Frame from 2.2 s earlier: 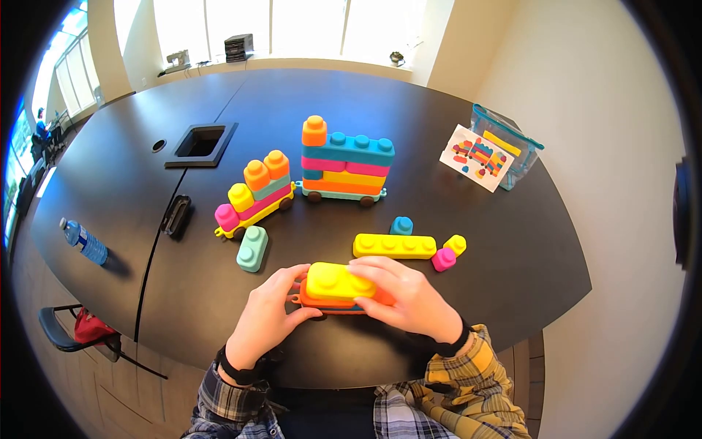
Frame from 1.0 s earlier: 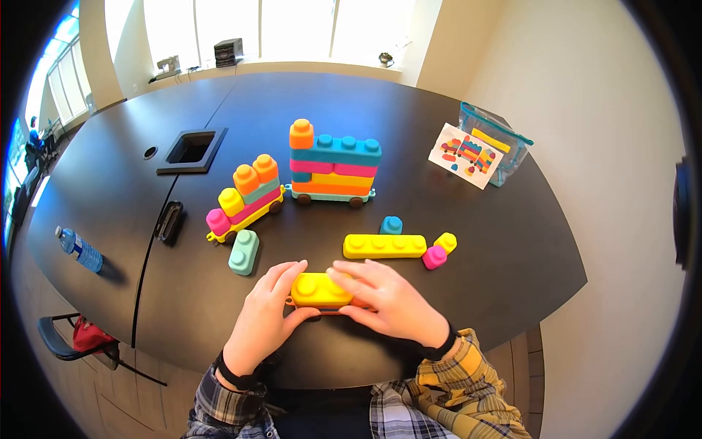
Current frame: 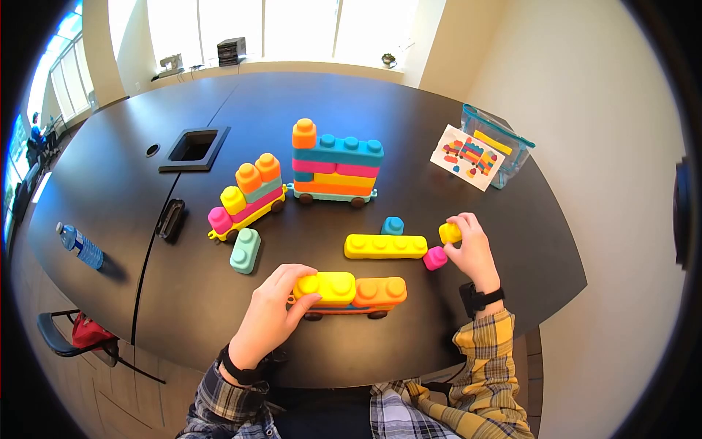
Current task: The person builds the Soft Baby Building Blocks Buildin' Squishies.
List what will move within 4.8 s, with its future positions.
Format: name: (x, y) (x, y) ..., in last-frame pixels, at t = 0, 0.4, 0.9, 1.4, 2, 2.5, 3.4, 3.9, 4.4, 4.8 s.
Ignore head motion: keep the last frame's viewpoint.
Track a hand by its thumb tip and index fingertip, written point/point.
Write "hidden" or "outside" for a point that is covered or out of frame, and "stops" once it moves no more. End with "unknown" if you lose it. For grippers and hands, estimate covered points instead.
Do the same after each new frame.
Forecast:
yellow two-stud block: (326, 288) (327, 287) (326, 288) (326, 287) (327, 288) (327, 287) (321, 286) (321, 287) (318, 288) (319, 303)
yellow single-stud block: (450, 233) (376, 287) (371, 287) (372, 284) (362, 303) stops
blue single-stud block: (393, 226) (393, 226) (393, 226) (393, 226) (392, 225) (402, 239) (396, 286) (391, 307) stops
long yellow four-stud block: (386, 246) (386, 246) (386, 246) (386, 246) (386, 246) (386, 246) (386, 246) (386, 246) (386, 227) (351, 274)
left hand: (314, 293)/(312, 270) (314, 293)/(312, 269) (314, 293)/(312, 270) (317, 293)/(312, 270) (314, 292)/(312, 269) (314, 293)/(312, 270) (309, 293)/(308, 269) (309, 293)/(308, 270) (305, 290)/(303, 260) (304, 290)/(298, 248)
right hand: (448, 241)/(449, 221) (374, 302)/(377, 268) (359, 302)/(366, 268) (359, 303)/(365, 268) (395, 224)/(403, 214) (408, 241)/(412, 225) (388, 291)/(393, 268) (415, 247)/(416, 229) (416, 240)/(413, 216) (399, 288)/(391, 255)

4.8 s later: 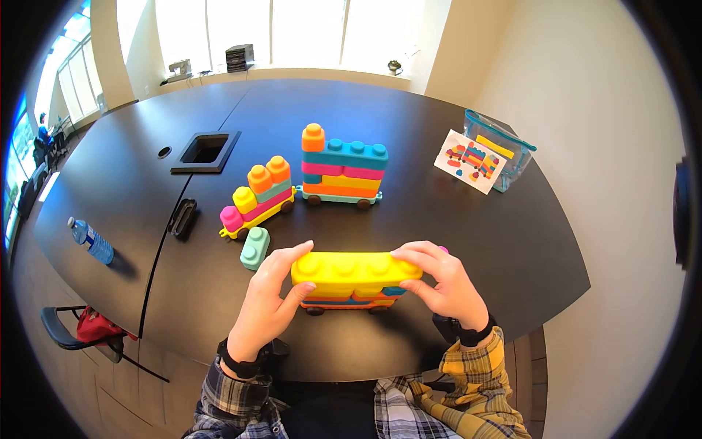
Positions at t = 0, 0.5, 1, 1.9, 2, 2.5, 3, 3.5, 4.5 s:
orange wheeled block train car: (349, 305) (344, 303) (345, 304) (346, 302) (347, 302) (354, 303) (343, 303) (345, 303) (362, 287)
yellow two-stud block: (330, 293) (330, 293) (330, 293) (330, 293) (330, 293) (330, 293) (330, 293) (330, 293) (348, 271)
yellow single-stud block: (367, 292) (367, 292) (367, 292) (367, 292) (367, 292) (367, 292) (367, 292) (367, 292) (386, 276)
blue single-stud block: (393, 291) (393, 291) (393, 291) (393, 291) (393, 291) (393, 291) (393, 291) (393, 291) (412, 280)
long yellow four-stud block: (356, 268) (351, 269) (352, 269) (351, 270) (352, 276) (354, 283) (349, 281) (352, 280) (372, 263)
mint two-stud block: (254, 248) (254, 248) (254, 248) (327, 224) (349, 251) (358, 263) (354, 262) (354, 262) (386, 245)
pink single-stud block: (443, 251) (443, 251) (443, 251) (443, 251) (443, 251) (443, 251) (436, 256) (419, 257) (433, 254)
left hand: (312, 281)/(307, 241) (313, 276)/(308, 247) (293, 272)/(286, 231) (309, 246)/(313, 211) (330, 265)/(343, 232) (338, 278)/(361, 244) (303, 283)/(307, 251) (303, 280)/(307, 251) (325, 267)/(318, 253)
right hand: (402, 281)/(394, 249) (393, 280)/(384, 250) (392, 280)/(390, 245) (390, 280)/(388, 249) (389, 280)/(387, 250) (388, 282)/(388, 247) (432, 262)/(438, 241) (422, 273)/(420, 230) (398, 293)/(394, 259)

